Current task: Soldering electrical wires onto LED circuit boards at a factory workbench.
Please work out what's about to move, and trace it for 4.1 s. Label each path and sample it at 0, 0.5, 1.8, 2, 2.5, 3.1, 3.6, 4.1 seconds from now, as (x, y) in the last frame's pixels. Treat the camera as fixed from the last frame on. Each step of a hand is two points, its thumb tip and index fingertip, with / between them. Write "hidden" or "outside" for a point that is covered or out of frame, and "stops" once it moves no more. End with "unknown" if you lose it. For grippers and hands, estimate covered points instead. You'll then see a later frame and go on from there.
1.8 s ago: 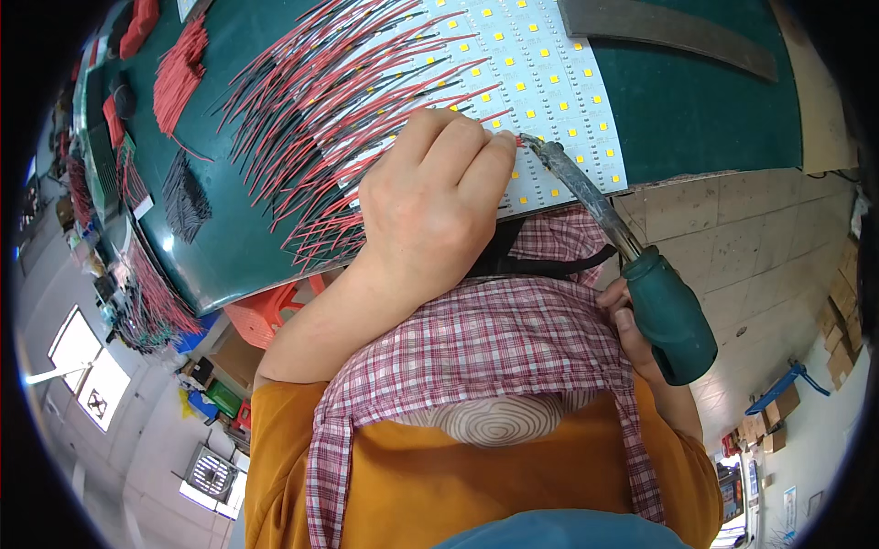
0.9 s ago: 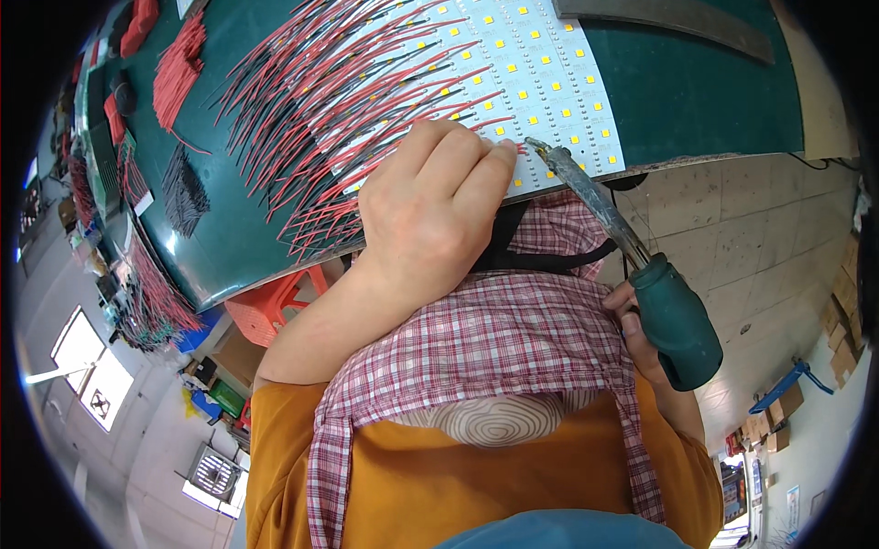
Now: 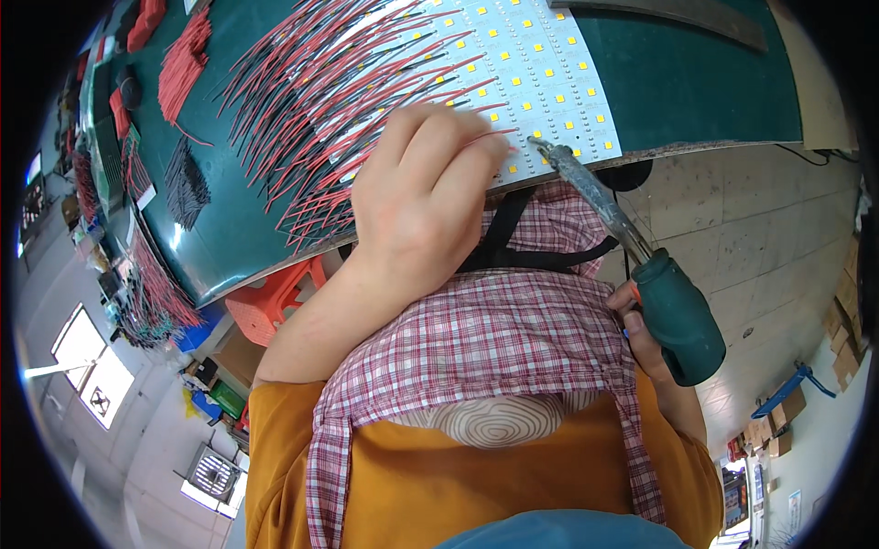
soldering gun with green handle: (654, 269) (644, 251) (659, 205) (661, 221) (657, 248) (656, 235) (647, 228) (753, 147)
left hand: (482, 161)/(498, 143) (463, 140)/(485, 123) (383, 104)/(387, 81) (452, 92)/(444, 78) (458, 116)/(450, 104) (464, 117)/(462, 95) (472, 99)/(459, 90) (473, 94)/(462, 91)
right hand: (612, 311)/(620, 277) (617, 277)/(616, 268) (615, 261)/(609, 246) (615, 271)/(612, 255) (611, 296)/(613, 258) (617, 278)/(616, 267) (609, 274)/(606, 261) (707, 180)/(709, 154)

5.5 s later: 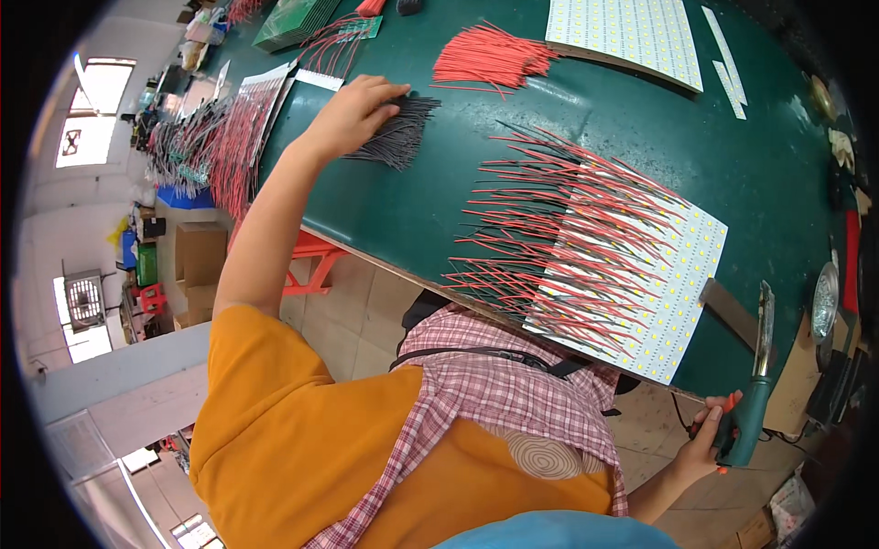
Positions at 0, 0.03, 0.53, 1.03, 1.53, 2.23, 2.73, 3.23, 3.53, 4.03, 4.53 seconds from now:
soldering gun with green handle: (758, 383) (757, 382) (735, 388) (712, 389) (708, 401) (729, 396) (725, 386) (710, 370) (693, 389) (681, 386) (683, 398)
small bunch of black wires: (400, 110) (400, 110) (404, 86) (418, 92) (465, 88) (451, 125) (422, 112) (670, 229) (669, 237) (666, 250) hidden
left hand: (389, 105)/(404, 88) (392, 108)/(408, 90) (393, 93)/(403, 83) (412, 90)/(407, 85) (442, 118)/(452, 112) (442, 111)/(444, 99) (401, 88)/(414, 80) (660, 245)/(678, 238) (657, 259)/(675, 251) (651, 251)/(672, 250) (649, 267)/(673, 254)
right hand: (717, 410)/(738, 393) (716, 408)/(736, 391) (692, 411)/(713, 391) (670, 409)/(680, 398) (662, 418)/(681, 400) (683, 421)/(706, 394) (681, 410)/(704, 382) (668, 400)/(680, 377) (646, 415)/(656, 403) (639, 422)/(659, 393) (639, 426)/(650, 411)

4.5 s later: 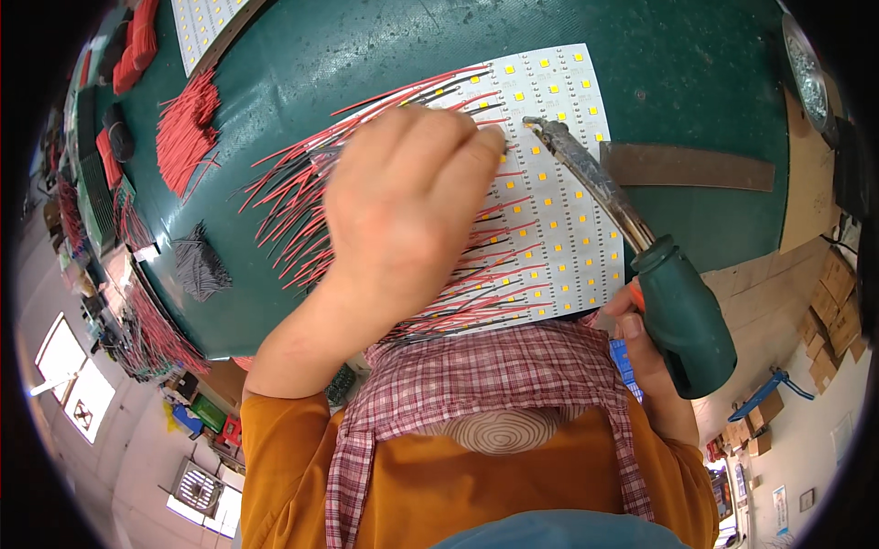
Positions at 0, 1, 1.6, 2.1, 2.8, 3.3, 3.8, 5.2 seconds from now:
soldering gun with green handle: (655, 255) (665, 256) (633, 272) (652, 268) (628, 281) (639, 278) (628, 283) (623, 290)
small bunch of black wires: hidden hidden (493, 149) (494, 156) (495, 166) (497, 165) (503, 183) (502, 192)
left hand: (468, 165)/(482, 128) (477, 168)/(489, 135) (479, 183)/(496, 150) (481, 182)/(495, 147) (482, 193)/(493, 164) (474, 183)/(494, 162) (483, 208)/(499, 180) (485, 210)/(498, 189)
right hand: (614, 316)/(618, 294) (625, 318)/(620, 292) (602, 319)/(601, 309) (599, 325)/(604, 295) (590, 324)/(591, 313) (592, 329)/(594, 302) (595, 328)/(597, 307) (588, 328)/(591, 318)

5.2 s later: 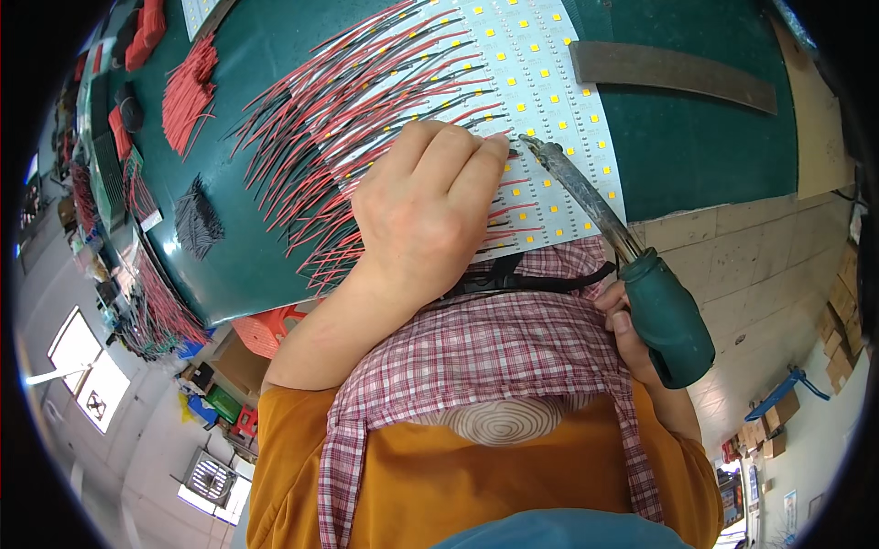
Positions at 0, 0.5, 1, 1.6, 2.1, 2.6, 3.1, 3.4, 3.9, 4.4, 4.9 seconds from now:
soldering gun with green handle: (641, 269) (654, 267) (646, 276) (645, 271) (647, 277) (632, 284) (646, 279) (638, 286) (630, 282) (642, 287) (627, 287)
small bunch of black wires: (503, 147) (503, 143) (506, 160) (506, 153) (509, 162) (511, 170) (505, 162) (511, 183) (507, 178) hidden hidden
left hand: (485, 167)/(498, 143) (485, 166)/(498, 142) (488, 184)/(503, 156) (490, 175)/(503, 153) (487, 190)/(501, 171) (493, 189)/(507, 172) (487, 186)/(502, 168) (490, 200)/(502, 185) (489, 196)/(503, 182) (477, 201)/(503, 190) (482, 205)/(506, 190)

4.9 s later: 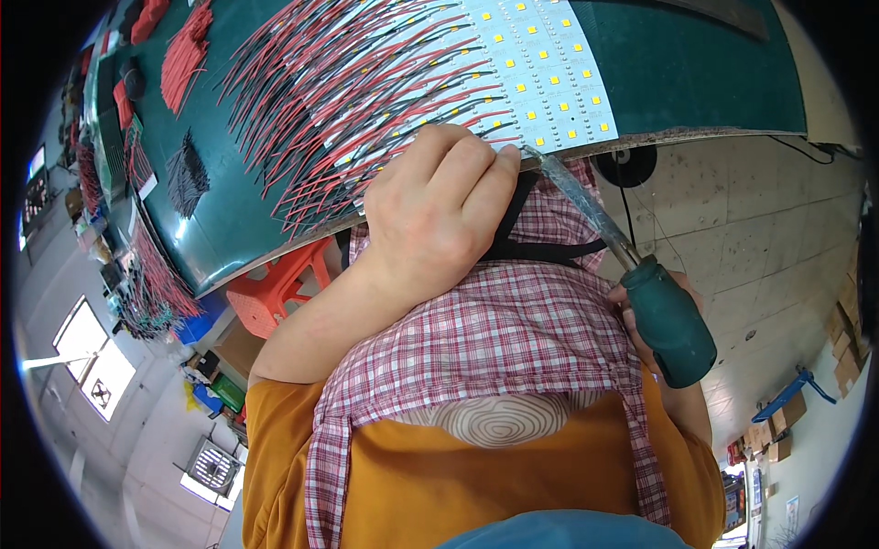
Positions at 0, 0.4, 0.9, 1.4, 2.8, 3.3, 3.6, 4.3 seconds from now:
soldering gun with green handle: (643, 274) (687, 256) (673, 26) outside (814, 139) (742, 154) (725, 166) (728, 89)
white LED board with soldered wires: (464, 66) (464, 66) (451, 61) (455, 66) (451, 80) stops
small bunch of red wires: hidden hidden hidden hidden (216, 28) (218, 14) (210, 9) outside
left hand: (482, 172)/(507, 153) (485, 170)/(508, 149) (498, 132)/(488, 71) (452, 107)/(424, 38) (205, 32)/(208, 22) (196, 40)/(199, 32) (233, 37)/(228, 41) outside
right hand: (621, 296)/(624, 290) (637, 302)/(635, 278) (720, 98)/(713, 47) (699, 55)/(681, 5) (757, 192)/(759, 147) (710, 209)/(716, 166) (690, 215)/(697, 180) (686, 192)/(685, 139)

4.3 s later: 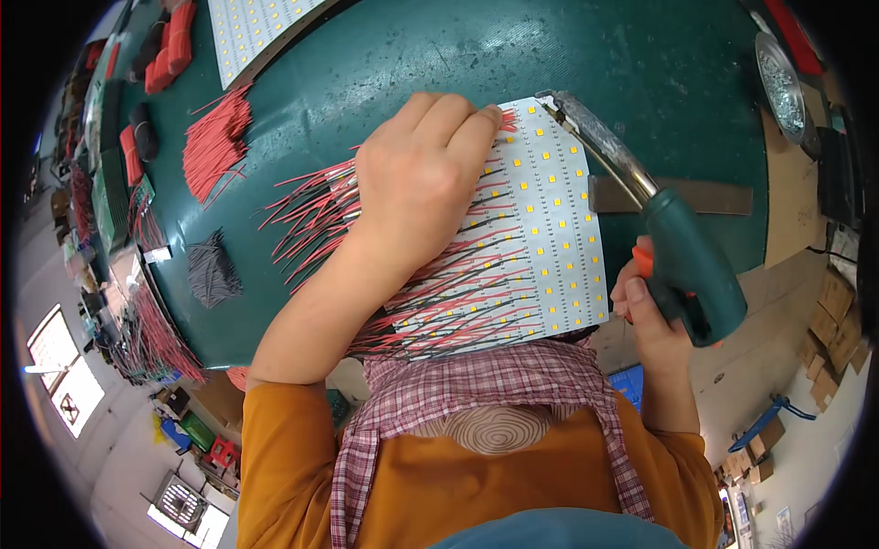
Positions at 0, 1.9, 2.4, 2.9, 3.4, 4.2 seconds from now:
soldering gun with green handle: (663, 210) (641, 258) (654, 253) (643, 269) (658, 271) (646, 257)
small bunch of red wires: (494, 121) (513, 151) (514, 148) (517, 166) (521, 165) (517, 157)
left hand: (478, 138)/(488, 118) (487, 171)/(502, 151) (487, 169)/(502, 148) (488, 180)/(512, 164) (500, 181)/(512, 163) (498, 173)/(507, 157)
right hand: (621, 287)/(625, 249) (609, 323)/(608, 308) (618, 318)/(615, 306) (609, 327)/(607, 318) (610, 330)/(613, 310) (611, 317)/(613, 293)

